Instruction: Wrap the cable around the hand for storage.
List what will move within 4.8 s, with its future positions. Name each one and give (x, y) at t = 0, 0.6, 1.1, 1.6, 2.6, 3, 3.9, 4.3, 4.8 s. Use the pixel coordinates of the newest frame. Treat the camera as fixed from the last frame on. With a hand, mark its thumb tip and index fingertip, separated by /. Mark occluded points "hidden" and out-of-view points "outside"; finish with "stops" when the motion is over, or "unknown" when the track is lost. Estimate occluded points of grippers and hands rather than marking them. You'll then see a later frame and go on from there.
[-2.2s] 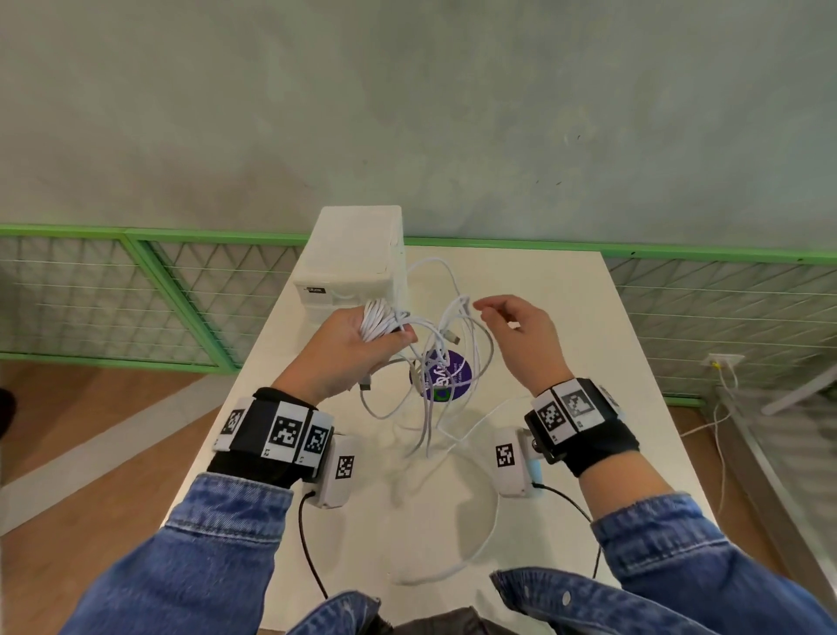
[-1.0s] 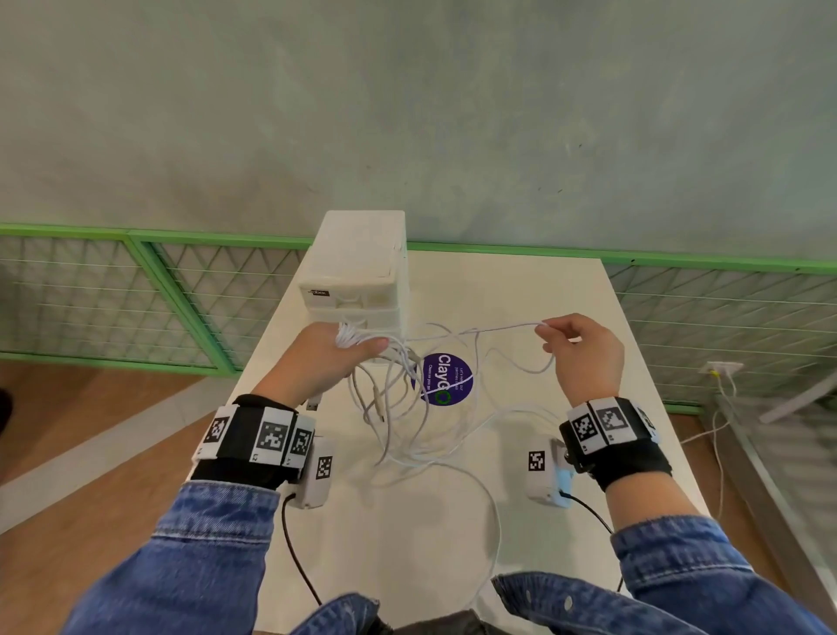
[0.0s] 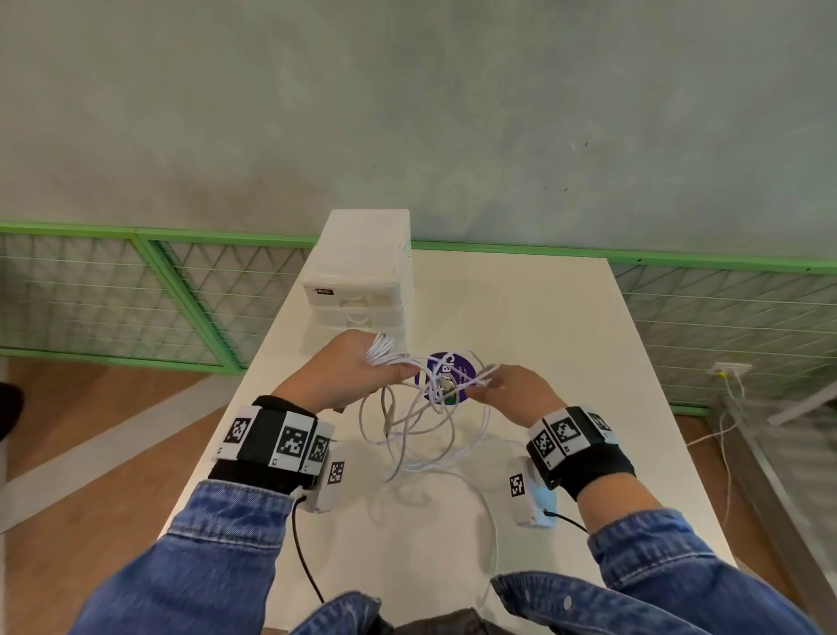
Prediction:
tangled bunch of white cables: (416, 382) (417, 380) (400, 370) (421, 378) (415, 379) (403, 366) (410, 345) (415, 349) (395, 329)
left hand: (416, 364)/(388, 374) (399, 382)/(374, 385) (371, 360)/(354, 369) (424, 371)/(391, 374) (399, 362)/(375, 366) (380, 353)/(359, 364) (408, 314)/(372, 333) (411, 316)/(374, 336) (342, 299)/(311, 325)
right hand: (466, 387)/(473, 383) (487, 332)/(477, 348) (566, 329)/(553, 336) (453, 360)/(443, 350) (503, 363)/(505, 352) (531, 326)/(528, 333) (458, 337)/(440, 338) (450, 338)/(460, 370) (581, 345)/(564, 353)

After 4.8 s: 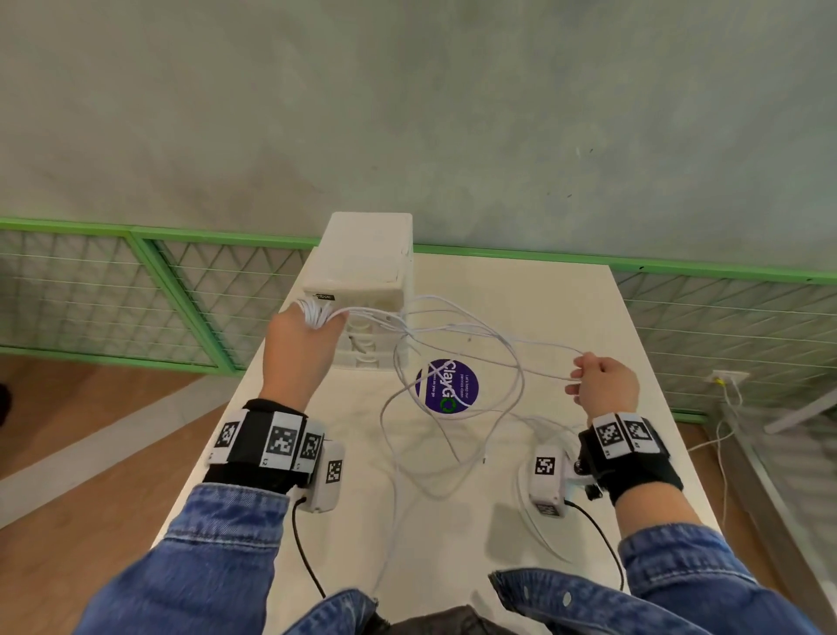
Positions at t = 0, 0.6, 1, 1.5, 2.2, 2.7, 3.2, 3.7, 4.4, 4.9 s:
tangled bunch of white cables: (399, 338) (426, 348) (417, 352) (398, 340) (430, 357) (421, 360) (384, 354) (397, 362) (359, 346) (376, 335)
left hand: (345, 307)/(313, 334) (423, 308)/(396, 334) (394, 319)/(372, 340) (329, 320)/(301, 343) (410, 313)/(396, 331) (400, 332)/(381, 351) (334, 344)/(327, 358) (387, 327)/(366, 347) (315, 309)/(298, 337) (360, 290)/(345, 318)
right hand: (588, 356)/(570, 364) (463, 336)/(458, 323) (448, 362)/(431, 350) (575, 329)/(552, 323) (451, 337)/(463, 361) (473, 326)/(463, 337) (611, 322)/(596, 316) (469, 325)/(461, 318) (590, 386)/(571, 378) (553, 372)/(552, 359)

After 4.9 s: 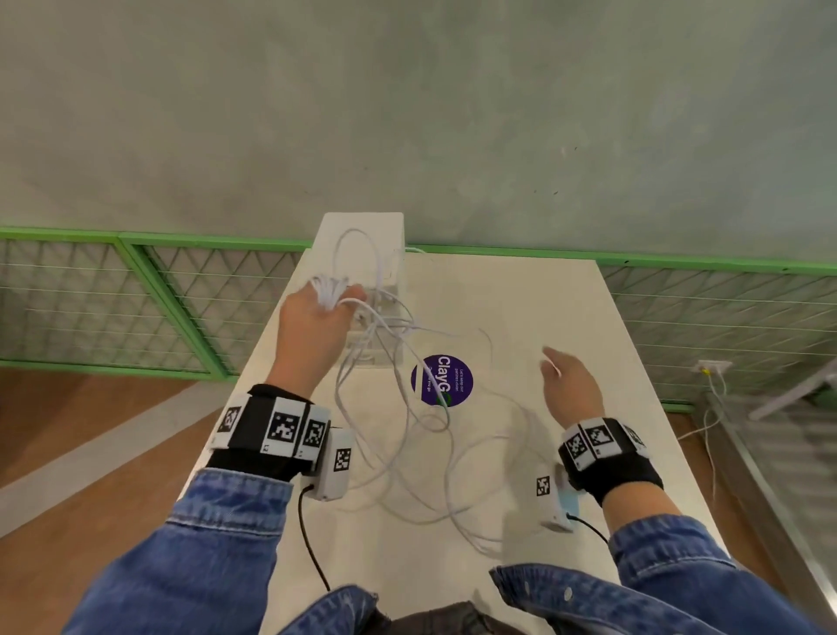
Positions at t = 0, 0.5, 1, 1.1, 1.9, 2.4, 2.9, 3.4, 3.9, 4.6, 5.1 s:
tangled bunch of white cables: (374, 327) (376, 317) (392, 338) (406, 339) (409, 347) (413, 362) (403, 360) (403, 369) (388, 370) (408, 369) (405, 363)
left hand: (357, 284)/(344, 311) (326, 284)/(310, 311) (374, 302)/(354, 330) (390, 302)/(375, 326) (401, 316)/(394, 334) (415, 344)/(401, 361) (402, 337)/(386, 352) (388, 342)/(378, 362) (362, 335)/(346, 366) (407, 342)/(385, 365) (387, 340)/(363, 359)
right hand: (545, 361)/(544, 349) (513, 321)/(501, 325) (530, 321)/(526, 302) (459, 336)/(456, 329) (437, 341)/(442, 340) (434, 343)/(436, 343) (423, 356)/(425, 352) (431, 351)/(426, 344) (438, 358)/(437, 364) (440, 353)/(446, 324) (470, 334)/(464, 340)

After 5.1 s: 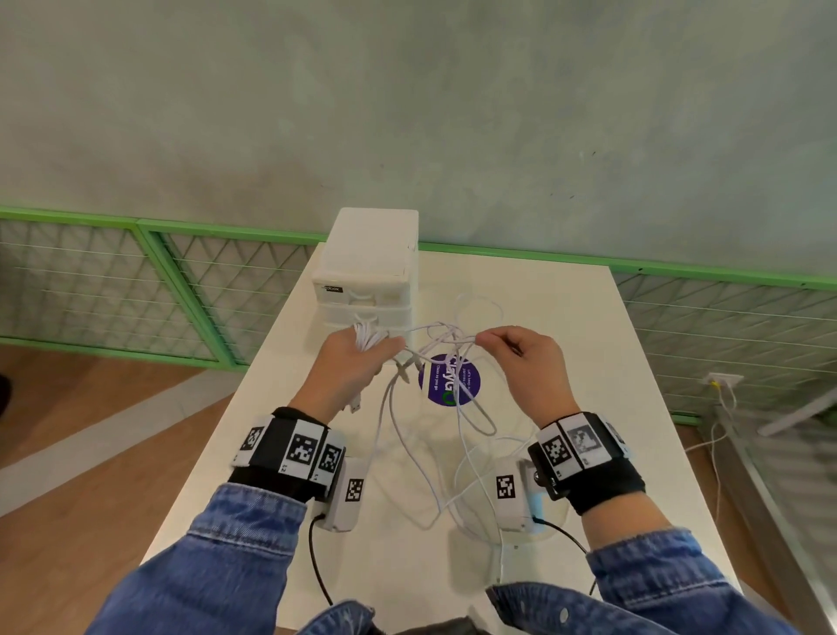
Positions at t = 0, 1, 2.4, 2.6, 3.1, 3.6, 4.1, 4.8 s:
tangled bunch of white cables: (416, 360) (392, 355) (395, 320) (388, 320) (382, 323) (384, 318) (393, 332) (373, 316)
left hand: (399, 336)/(375, 354) (384, 324)/(370, 340) (390, 330)/(363, 340) (380, 333)/(357, 343) (359, 325)/(333, 336) (358, 327)/(332, 341) (384, 346)/(360, 353) (345, 323)/(324, 337)
right hand: (481, 334)/(476, 339) (464, 349)/(459, 369) (460, 322)/(448, 322) (464, 318)/(453, 323) (477, 376)/(486, 375) (497, 331)/(495, 325) (508, 319)/(502, 319) (483, 349)/(475, 339)

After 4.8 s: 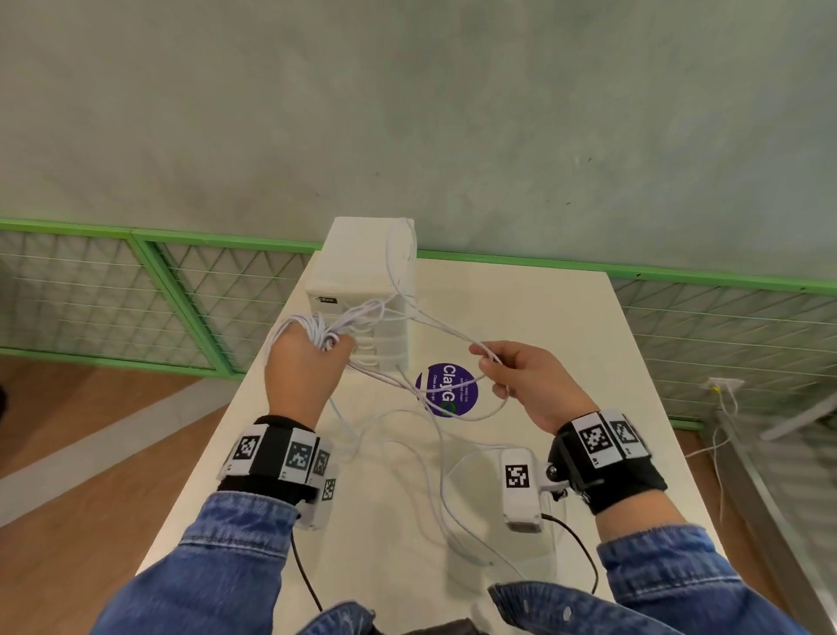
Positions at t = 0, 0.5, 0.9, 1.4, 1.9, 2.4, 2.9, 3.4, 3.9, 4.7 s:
tangled bunch of white cables: (366, 330) (356, 337) (371, 342) (392, 354) (407, 369) (413, 386) (394, 407) (393, 384) (394, 385) (414, 397)
left hand: (338, 337)/(316, 352) (324, 339)/(297, 358) (350, 352)/(324, 363) (383, 358)/(363, 367) (401, 377)/(387, 376) (425, 378)/(384, 391) (360, 395)/(341, 398) (380, 364)/(354, 379) (366, 364)/(343, 380) (418, 374)/(400, 391)
right hand: (479, 361)/(470, 352) (500, 378)/(503, 387) (519, 364)/(509, 355) (467, 329)/(462, 336) (435, 359)/(430, 359) (450, 354)/(450, 357) (580, 301)/(566, 297) (478, 358)/(477, 351) (457, 378)/(449, 376) (428, 379)/(425, 396)

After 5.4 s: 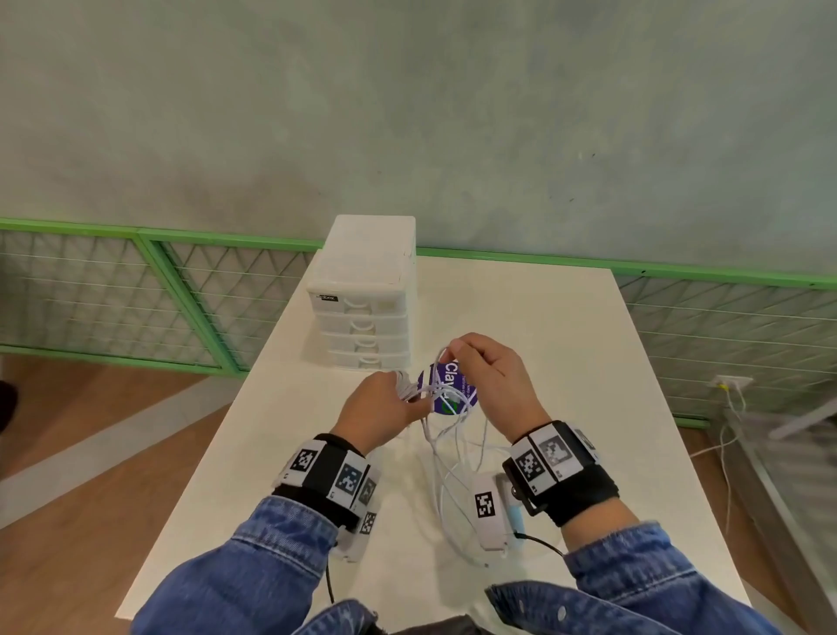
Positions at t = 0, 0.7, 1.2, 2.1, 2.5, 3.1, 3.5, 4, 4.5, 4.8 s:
tangled bunch of white cables: (429, 393) (400, 375) (399, 371) (402, 365) (391, 369) (381, 362) (362, 353) (392, 355) (357, 340) (392, 345)
left hand: (433, 397)/(408, 410) (391, 368)/(371, 378) (401, 357)/(381, 371) (408, 326)/(406, 356) (398, 333)/(389, 354) (365, 345)/(350, 362) (335, 330)/(310, 352) (394, 332)/(382, 352) (349, 310)/(316, 339) (395, 321)/(375, 344)
right hand: (456, 342)/(445, 364) (459, 371)/(444, 397) (465, 357)/(465, 374) (408, 395)/(415, 382) (416, 393)/(416, 374) (479, 361)/(472, 356) (585, 393)/(578, 386) (428, 362)/(423, 358) (566, 453)/(562, 456) (494, 360)/(489, 322)

